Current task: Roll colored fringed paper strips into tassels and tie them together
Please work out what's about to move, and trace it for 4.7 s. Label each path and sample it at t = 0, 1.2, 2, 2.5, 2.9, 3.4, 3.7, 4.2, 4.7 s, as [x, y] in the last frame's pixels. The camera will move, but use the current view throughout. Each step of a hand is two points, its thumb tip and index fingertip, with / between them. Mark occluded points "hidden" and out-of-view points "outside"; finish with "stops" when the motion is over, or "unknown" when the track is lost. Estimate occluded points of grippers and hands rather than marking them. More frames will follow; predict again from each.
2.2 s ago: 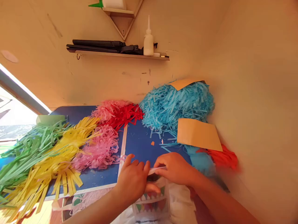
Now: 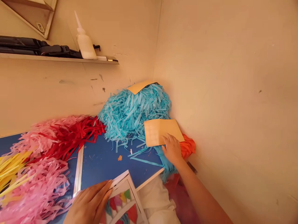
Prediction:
tassel garland package: [119, 204] [119, 203] [105, 220] [105, 220] [105, 220] outside outside outside outside
tan paper sheet: [162, 132] [193, 148] [171, 192] [171, 199] [170, 160] [166, 151] stops
left hand: [108, 200]/[113, 186] [112, 190]/[111, 171] [159, 178]/[162, 173] [154, 176]/[158, 171] [140, 172]/[138, 158] [107, 199]/[109, 183] outside/[111, 204] outside outside
right hand: [164, 145]/[162, 136] [221, 139]/[215, 137] [182, 178]/[174, 176] [223, 196]/[211, 151] [181, 134]/[183, 119] [148, 169]/[154, 146] [116, 212]/[124, 174] [120, 221]/[127, 186] outside/[131, 182]

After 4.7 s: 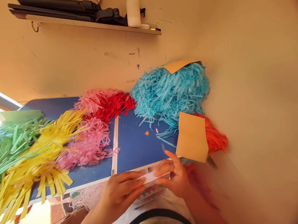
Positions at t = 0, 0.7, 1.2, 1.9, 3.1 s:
tassel garland package: [150, 185] [151, 188] [153, 186] [153, 182] [154, 190]
left hand: [140, 188]/[148, 181] [140, 194]/[150, 188] [142, 201]/[150, 195] [142, 199]/[152, 193] [147, 197]/[153, 190]
right hand: [157, 183]/[167, 152] [166, 223]/[166, 208] [154, 199]/[156, 200] [157, 190]/[162, 192] [162, 188]/[171, 185]

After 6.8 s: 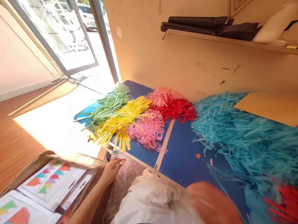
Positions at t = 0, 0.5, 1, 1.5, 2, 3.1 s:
white paper tassel: hidden [114, 177] [109, 181] [88, 175] [111, 186] [123, 193]
left hand: [124, 162]/[127, 160] [108, 169]/[114, 165] [99, 172]/[106, 167] [80, 159]/[83, 154] [111, 171]/[116, 168] [133, 183]/[138, 179]

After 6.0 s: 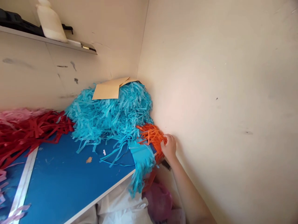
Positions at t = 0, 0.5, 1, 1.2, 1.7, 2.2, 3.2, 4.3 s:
orange fringed paper strip: [155, 137] [154, 137] [155, 139] [156, 138] [163, 137] [181, 112] outside [16, 209]
right hand: [164, 142]/[163, 136] [162, 146]/[162, 149] [160, 140]/[164, 144] [161, 139]/[164, 144] [170, 127]/[171, 130] [191, 94]/[190, 97] outside [48, 213]/[45, 193]

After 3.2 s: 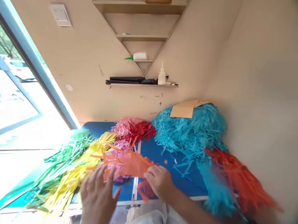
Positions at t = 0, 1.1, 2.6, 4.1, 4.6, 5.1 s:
orange fringed paper strip: [130, 164] [146, 164] [166, 174] [162, 173] [164, 170] [162, 170]
left hand: [119, 177]/[120, 162] [137, 169]/[142, 162] [167, 188]/[170, 178] [154, 168]/[151, 172] [156, 170]/[158, 171] [154, 172]/[158, 174]
right hand: [148, 170]/[146, 176] [152, 176]/[150, 163] [178, 183]/[177, 172] [169, 169]/[172, 172] [171, 165]/[173, 164] [173, 172]/[167, 170]

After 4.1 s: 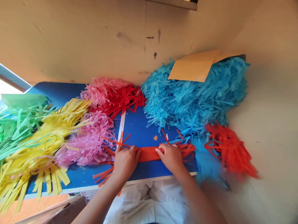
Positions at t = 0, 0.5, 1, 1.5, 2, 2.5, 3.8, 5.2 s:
orange fringed paper strip: [149, 154] [151, 152] [148, 151] [149, 151] [150, 151] [153, 150] [154, 151] [149, 154]
left hand: [139, 149]/[135, 153] [141, 153]/[144, 153] [139, 155]/[143, 156] [143, 154]/[145, 153] [142, 154]/[144, 155] [142, 155]/[144, 157] [141, 155]/[145, 157] [140, 155]/[139, 157]
right hand: [158, 148]/[160, 152] [161, 145]/[164, 144] [162, 153]/[154, 151] [157, 157]/[154, 149] [161, 153]/[157, 149] [168, 147]/[166, 150] [168, 152]/[169, 155] [160, 154]/[160, 155]

